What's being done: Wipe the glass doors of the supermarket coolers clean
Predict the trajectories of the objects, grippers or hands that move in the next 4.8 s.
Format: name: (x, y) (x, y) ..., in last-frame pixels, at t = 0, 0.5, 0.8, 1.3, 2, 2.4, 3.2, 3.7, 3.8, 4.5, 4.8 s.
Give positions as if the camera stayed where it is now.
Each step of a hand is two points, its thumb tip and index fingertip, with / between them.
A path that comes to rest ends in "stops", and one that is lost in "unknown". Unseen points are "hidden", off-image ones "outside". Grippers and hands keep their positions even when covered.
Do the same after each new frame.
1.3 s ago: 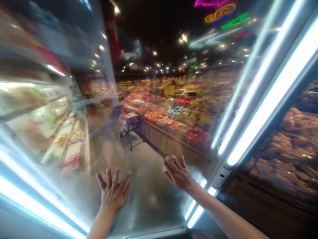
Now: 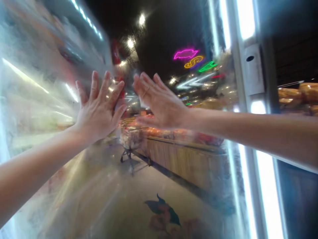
white cleaning wipe: (141, 95) (107, 121) (88, 150) (64, 120) (132, 138) (181, 121) (198, 177) (141, 161) (133, 167) (74, 162) (73, 172)
left hand: (126, 107)/(122, 82) (80, 120)/(75, 97) (65, 136)/(62, 111) (37, 145)/(32, 119) (91, 155)/(89, 133) (138, 158)/(143, 133) (155, 174)/(162, 149) (106, 189)/(100, 166) (100, 189)/(91, 166) (55, 199)/(43, 178) unknown
right hand: (135, 116)/(134, 79) (104, 149)/(93, 109) (90, 169)/(68, 132) (61, 163)/(51, 123) (135, 178)/(119, 142) (173, 163)/(173, 121) (191, 186)/(200, 147) (129, 203)/(136, 166) (120, 205)/(126, 167) (63, 209)/(62, 167) (62, 225)/(60, 183)

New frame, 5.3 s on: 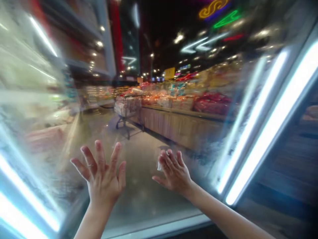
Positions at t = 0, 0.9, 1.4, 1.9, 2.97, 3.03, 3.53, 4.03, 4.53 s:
white cleaning wipe: (162, 162) (244, 122) (146, 143) (84, 94) outside outside (168, 84) (201, 76) (176, 127)
left hand: (121, 163)/(120, 145) (158, 157)/(168, 139) (113, 158)/(106, 140) (72, 136)/(55, 112) (80, 110)/(61, 76) (85, 110)/(67, 76) (126, 108)/(131, 73) (164, 110)/(176, 77) (138, 154)/(144, 136)
right hand: (152, 166)/(160, 146) (215, 145)/(251, 125) (142, 156)/(151, 123) (90, 133)/(60, 84) (50, 3)/outside (68, 23)/outside (166, 108)/(169, 46) (181, 109)/(196, 57) (165, 148)/(179, 128)

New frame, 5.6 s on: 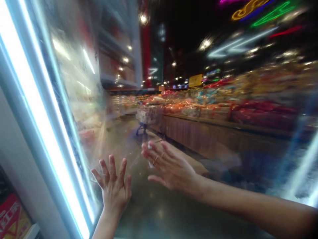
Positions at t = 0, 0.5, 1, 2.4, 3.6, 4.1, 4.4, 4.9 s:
white cleaning wipe: (151, 158) (159, 148) (200, 119) outside (165, 78) outside outside outside
left hand: (127, 174)/(124, 161) (138, 156)/(139, 134) (155, 192)/(154, 171) (197, 133)/(217, 100) (139, 81)/(136, 36) (188, 78)/(210, 25) (251, 69)/(299, 7) (232, 89)/(250, 48)
right hand: (148, 183)/(141, 159) (173, 152)/(151, 138) (188, 145)/(192, 123) (260, 121)/outside (163, 94)/(179, 32) (238, 62)/outside (289, 65)/outside (276, 86)/outside

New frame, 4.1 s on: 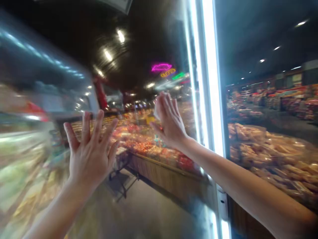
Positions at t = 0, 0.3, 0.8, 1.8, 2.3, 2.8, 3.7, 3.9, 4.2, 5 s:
white cleaning wipe: (159, 108) (180, 111) (181, 122) (112, 180) (127, 158) (127, 159) (145, 180) (168, 156) (190, 146) (181, 134)
left hand: (118, 142)/(119, 119) (154, 132)/(158, 110) (149, 143)/(149, 122) (105, 182)/(103, 163) (105, 183)/(102, 165) (103, 184)/(99, 168) (98, 187)/(95, 171) (92, 190)/(89, 172) (121, 185)/(120, 167) (150, 157)/(154, 139)
right hand: (146, 129)/(157, 101) (170, 128)/(183, 101) (168, 141)/(185, 110) (110, 195)/(112, 164) (113, 183)/(121, 156) (118, 187)/(119, 157) (146, 190)/(145, 164) (160, 180)/(163, 157) (179, 165)/(186, 145) (170, 147)/(183, 120)

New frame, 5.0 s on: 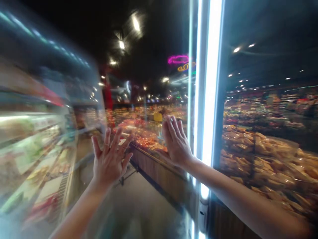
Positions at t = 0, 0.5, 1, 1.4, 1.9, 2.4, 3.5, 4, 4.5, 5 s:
white cleaning wipe: (163, 133) (106, 121) (61, 124) (41, 101) (46, 162) (71, 155) (153, 164) (182, 179) (185, 164) (153, 167)
left hand: (130, 151)/(131, 134) (88, 138)/(83, 117) (49, 142)/(36, 120) (31, 149)/(11, 129) (41, 167)/(18, 151) (58, 204)/(43, 195) (97, 194)/(86, 180) (121, 188)/(115, 174) (120, 186)/(115, 173) (121, 188)/(118, 174)
right hand: (152, 145)/(167, 118) (100, 152)/(97, 113) (56, 154)/(47, 114) (35, 146)/(27, 105) (54, 183)/(34, 153) (56, 196)/(50, 165) (143, 180)/(154, 164) (170, 181)/(185, 165) (179, 176)/(182, 164) (152, 181)/(161, 158)

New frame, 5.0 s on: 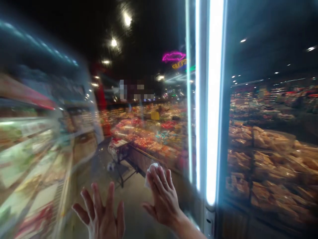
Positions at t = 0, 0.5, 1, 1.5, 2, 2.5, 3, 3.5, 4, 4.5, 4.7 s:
white cleaning wipe: (152, 174) (142, 129) (68, 131) outside (32, 89) (130, 105) (156, 62) (99, 46) (69, 123) (44, 121) hidden
left hand: (117, 200)/(111, 186) (82, 201)/(74, 186) (37, 202)/(14, 186) outside outside (80, 127)/(64, 96) (98, 118)/(97, 89) (59, 118)/(39, 81) (80, 132)/(39, 92) (65, 143)/(66, 119) (72, 160)/(69, 137)
right hand: (152, 190)/(160, 164) (127, 167)/(134, 134) (70, 185)/(54, 147) (28, 192)/outside (53, 143)/(30, 105) (144, 135)/(130, 96) (154, 104)/(151, 63) (95, 97)/(87, 49) (61, 136)/(52, 134) (112, 138)/(100, 101) (106, 148)/(108, 113)

